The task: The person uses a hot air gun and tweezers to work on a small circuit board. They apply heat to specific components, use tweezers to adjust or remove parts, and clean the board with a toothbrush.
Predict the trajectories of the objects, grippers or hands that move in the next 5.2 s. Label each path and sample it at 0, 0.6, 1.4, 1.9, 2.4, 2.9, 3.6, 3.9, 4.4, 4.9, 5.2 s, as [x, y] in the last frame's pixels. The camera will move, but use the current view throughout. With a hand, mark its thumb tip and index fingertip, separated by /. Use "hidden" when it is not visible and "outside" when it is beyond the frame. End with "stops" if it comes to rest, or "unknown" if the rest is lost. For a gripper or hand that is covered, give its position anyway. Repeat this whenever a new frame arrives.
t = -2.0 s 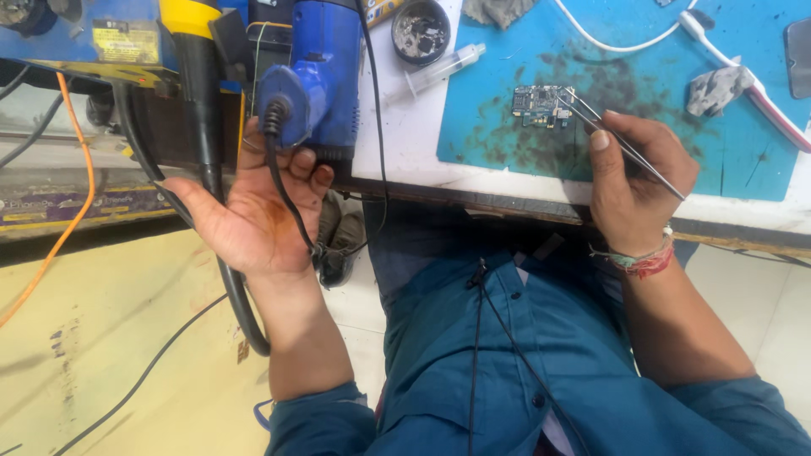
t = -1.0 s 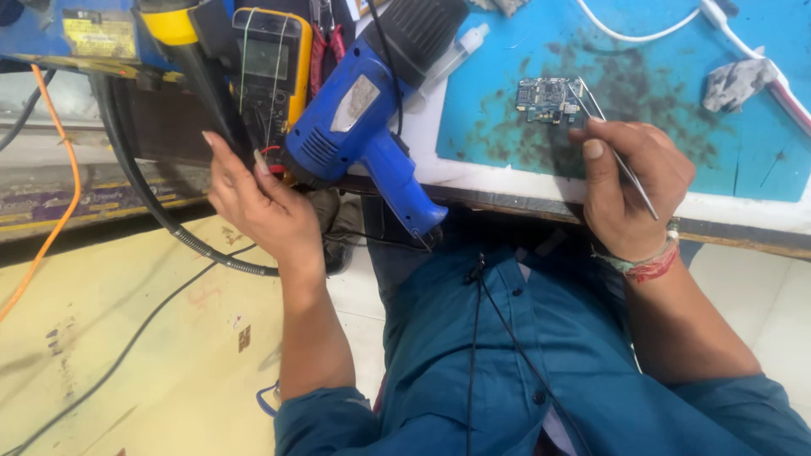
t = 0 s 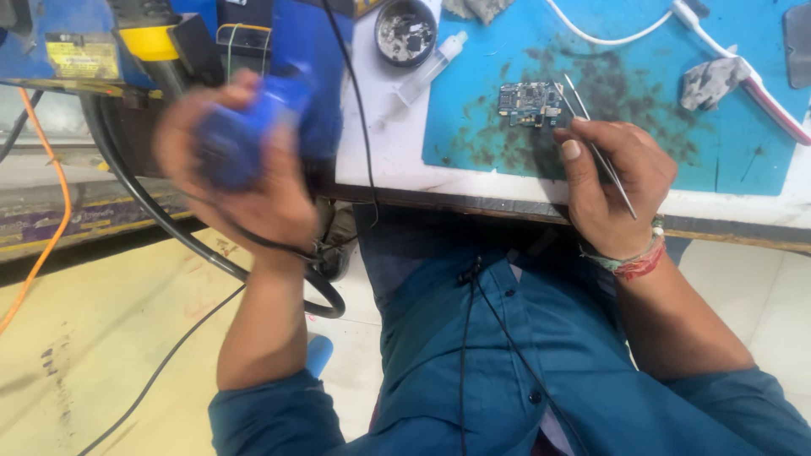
metal tweezers: [599, 151] [602, 148] [604, 156] [615, 142] [632, 138] [647, 127] [633, 129] [634, 130] [631, 129] stops
clear plastic syringe: [427, 72] [427, 72] [427, 72] [427, 72] [434, 78] [503, 99] [505, 105] stops
left hand: [281, 127]/[212, 104] [202, 131]/[62, 102] [154, 249]/[87, 236] [450, 109]/[424, 58] [433, 91]/[414, 66] [497, 109]/[494, 79] [497, 113]/[500, 80] [497, 111]/[500, 80] [494, 112]/[497, 82] stops
right hand: [570, 137]/[574, 129] [572, 135]/[578, 127] [581, 141]/[584, 133] [598, 134]/[599, 116] [611, 132]/[628, 108] [641, 133]/[639, 107] [623, 131]/[625, 110] stops

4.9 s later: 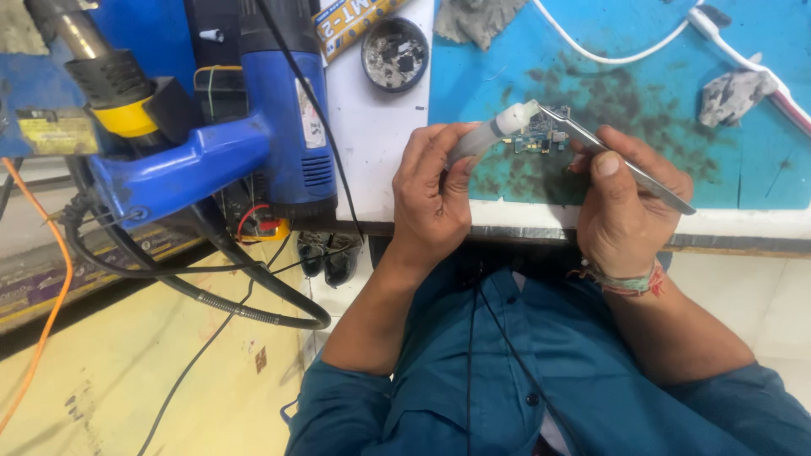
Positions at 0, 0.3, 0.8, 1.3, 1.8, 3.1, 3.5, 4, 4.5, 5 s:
metal tweezers: [616, 158] [616, 160] [618, 162] [628, 162] [625, 166] [603, 165] stops
clear plastic syringe: [485, 134] [484, 137] [486, 135] [474, 129] [414, 92] stops
left hand: [471, 152]/[471, 122] [471, 152]/[471, 122] [474, 155]/[473, 123] [468, 153]/[454, 118] [487, 153]/[478, 121] [523, 161]/[498, 115] stops
right hand: [605, 163]/[607, 140] [605, 163]/[606, 140] [606, 163]/[607, 142] [620, 164]/[620, 135] [599, 155]/[604, 140] [579, 148]/[581, 132] stops

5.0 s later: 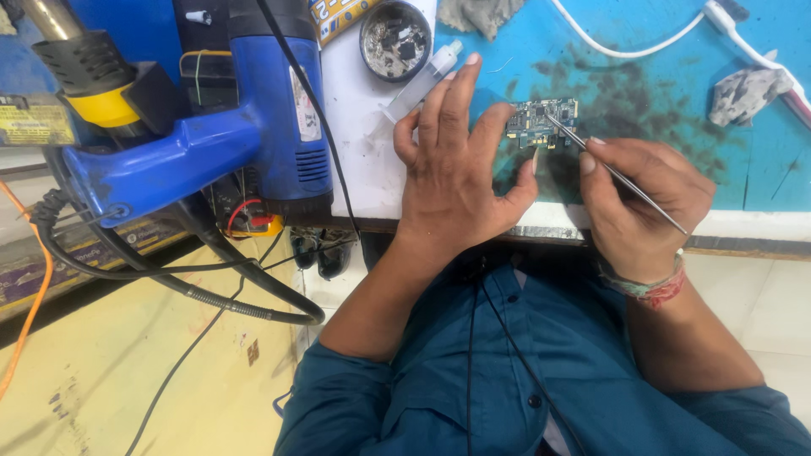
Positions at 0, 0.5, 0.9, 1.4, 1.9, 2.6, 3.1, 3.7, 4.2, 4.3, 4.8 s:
metal tweezers: [617, 174] [609, 173] [598, 177] [617, 174] [634, 183] [634, 174] [648, 178] stops
small circuit board: [542, 123] [542, 124] [541, 123] [541, 127] [537, 137] [530, 144] [542, 123] stops
left hand: [527, 164]/[506, 114] [527, 165]/[506, 113] [527, 164]/[504, 112] [526, 168]/[505, 117] [518, 174]/[496, 129] [518, 193]/[523, 112] [536, 170]/[521, 107] stops
right hand: [589, 154]/[595, 140] [581, 156]/[589, 139] [574, 160]/[581, 144] [597, 161]/[608, 143] [613, 168]/[619, 141] [613, 157]/[618, 143] [617, 156]/[624, 150] [618, 156]/[628, 148] [614, 157]/[625, 151] stops

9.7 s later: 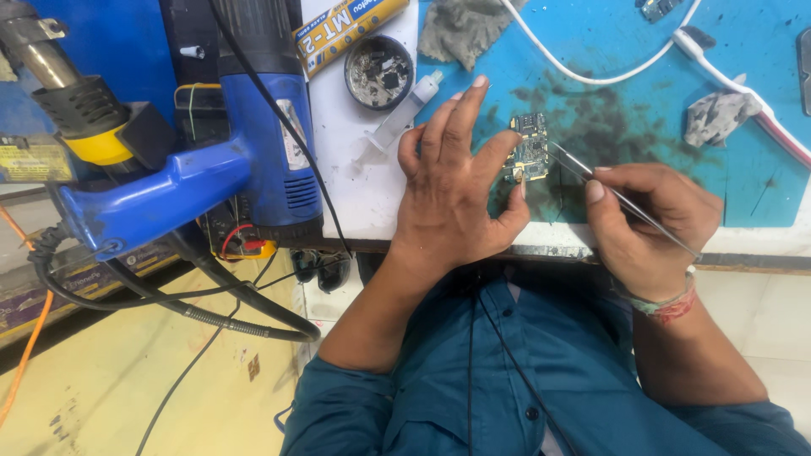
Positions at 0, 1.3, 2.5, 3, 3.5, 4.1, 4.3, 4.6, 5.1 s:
metal tweezers: [626, 201] [623, 206] [620, 215] hidden hidden [455, 290] [507, 288] [475, 296] [674, 194]
black and yellow hot air wand: [112, 162] [112, 162] [102, 179] [139, 166] outside [486, 284] [511, 257] [484, 288] [428, 133]
right hand: [595, 179]/[602, 176] [594, 181]/[601, 180] [606, 209]/[601, 183] unknown

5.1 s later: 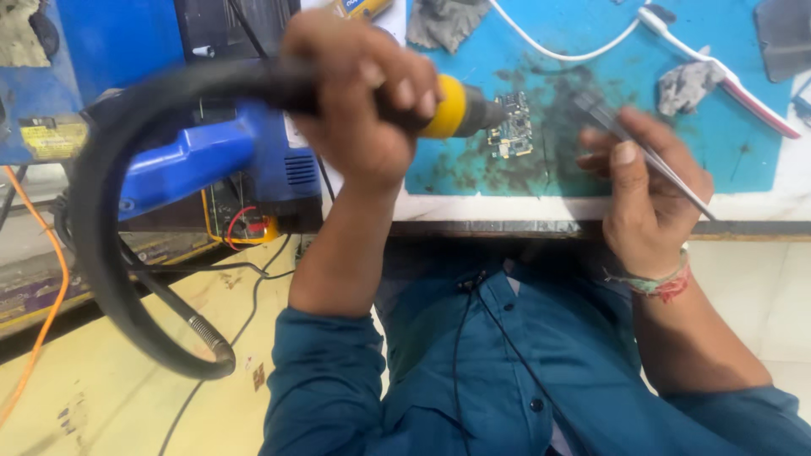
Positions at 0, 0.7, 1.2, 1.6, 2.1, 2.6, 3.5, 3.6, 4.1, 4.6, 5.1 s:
metal tweezers: [649, 157] [615, 153] stops
black and yellow hot air wand: [405, 101] [422, 87] [423, 89] [425, 89] stops
left hand: [343, 64]/[353, 81] [377, 45]/[377, 66] [379, 41]/[380, 61] [381, 41]/[385, 62] [389, 43]/[390, 66] [382, 38]/[386, 60] [384, 40]/[385, 62] [384, 41]/[385, 63] [387, 46]/[390, 64] [389, 44]/[394, 68] [379, 44]/[387, 66]
right hand: [625, 148]/[630, 113] [592, 138]/[600, 126] stops

